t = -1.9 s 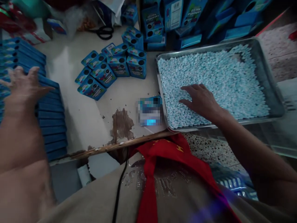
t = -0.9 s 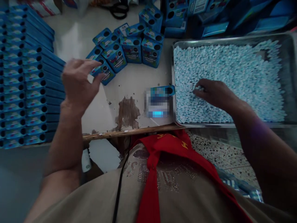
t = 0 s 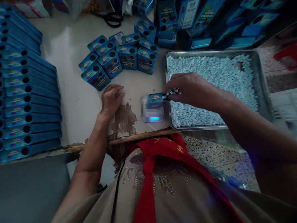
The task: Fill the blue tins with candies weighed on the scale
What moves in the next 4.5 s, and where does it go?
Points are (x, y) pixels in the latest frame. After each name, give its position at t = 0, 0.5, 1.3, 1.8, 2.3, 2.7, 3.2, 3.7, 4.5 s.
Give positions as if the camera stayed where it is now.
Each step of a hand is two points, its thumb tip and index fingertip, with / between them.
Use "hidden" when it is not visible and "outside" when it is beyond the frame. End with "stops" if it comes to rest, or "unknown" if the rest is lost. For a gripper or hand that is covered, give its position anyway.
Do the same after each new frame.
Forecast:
left hand: (121, 94)/(123, 90) (123, 94)/(124, 90) (123, 92)/(123, 90) (125, 90)/(122, 89) (124, 91)/(124, 90) (124, 91)/(124, 90) (124, 91)/(124, 90) (127, 88)/(123, 90) (126, 88)/(122, 90)
right hand: (170, 95)/(161, 97) (168, 98)/(157, 98) (185, 99)/(182, 97) (180, 98)/(178, 95) (173, 95)/(165, 96) (169, 95)/(163, 96) (189, 93)/(189, 95) (162, 95)/(160, 98) (180, 104)/(176, 97)

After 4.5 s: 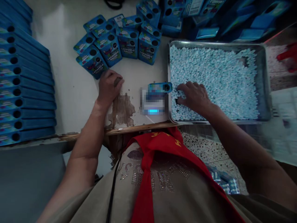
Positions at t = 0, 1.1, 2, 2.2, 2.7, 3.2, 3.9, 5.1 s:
right hand: (179, 98)/(175, 91) (167, 88)/(166, 84) (171, 88)/(176, 86) (167, 92)/(171, 86) (165, 89)/(169, 86) (174, 87)/(181, 85) (187, 74)/(189, 75) (179, 80)/(186, 81)

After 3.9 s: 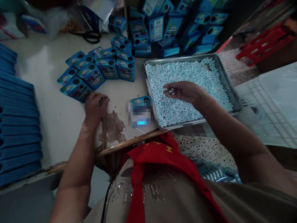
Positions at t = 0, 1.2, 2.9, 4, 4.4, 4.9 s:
blue candy tin: (141, 103) (141, 103) (141, 103) (13, 85) (15, 89) (14, 79)
blue candy tin: (92, 76) (92, 76) (92, 76) (92, 76) (88, 83) (138, 108)
left hand: (108, 99)/(107, 99) (108, 100)/(107, 100) (147, 112)/(147, 101) (24, 78)/(21, 77) (24, 80)/(25, 78) (29, 67)/(15, 66)
right hand: (164, 86)/(166, 87) (158, 93)/(165, 92) (162, 99)/(161, 105) (119, 80)/(117, 84) (99, 81)/(103, 87) (146, 110)/(145, 114)

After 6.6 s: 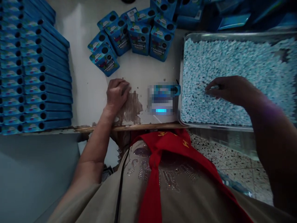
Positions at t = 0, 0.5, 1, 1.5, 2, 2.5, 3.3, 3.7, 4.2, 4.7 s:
left hand: (130, 87)/(128, 87) (129, 87)/(128, 86) (129, 88)/(129, 86) (129, 87)/(128, 86) (153, 84)/(149, 83) (173, 82)/(171, 82) (135, 90)/(135, 90) (160, 91)/(153, 77) (164, 99)/(160, 82) (165, 102)/(169, 89)
right hand: (206, 92)/(205, 93) (187, 89)/(186, 87) (179, 86)/(171, 90) (178, 89)/(167, 92) (187, 81)/(186, 82) (175, 81)/(183, 86) (201, 83)/(198, 82) (194, 84)/(191, 84) (172, 84)/(162, 88) (175, 74)/(169, 78)

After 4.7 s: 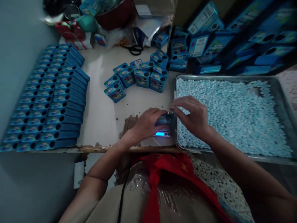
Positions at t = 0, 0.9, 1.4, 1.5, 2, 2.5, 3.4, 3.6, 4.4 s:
blue candy tin: (164, 119) (77, 67) (84, 70) (84, 70) (84, 70) (84, 70) hidden hidden hidden
blue candy tin: (158, 82) (155, 88) (160, 115) (161, 116) stops
left hand: (164, 126)/(167, 116) (87, 64)/(80, 61) (94, 67)/(80, 60) (95, 72)/(80, 62) (113, 110)/(109, 106) (135, 113)/(135, 108) (139, 119)/(141, 111) (137, 118)/(140, 113) (137, 118)/(139, 114)
right hand: (170, 105)/(166, 108) (159, 90)/(158, 94) (166, 119)/(161, 121) (168, 121)/(164, 121) (189, 124)/(189, 115) (200, 120)/(198, 122) (168, 115)/(167, 114) (167, 114)/(164, 115) (172, 109)/(164, 115)

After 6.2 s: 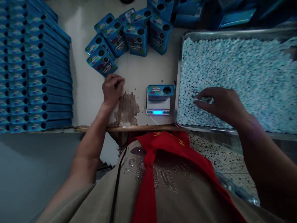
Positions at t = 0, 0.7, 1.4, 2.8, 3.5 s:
right hand: (196, 102)/(196, 102) (184, 93)/(186, 91) (162, 88)/(163, 89) (167, 89)/(168, 89) (191, 88)/(191, 88)

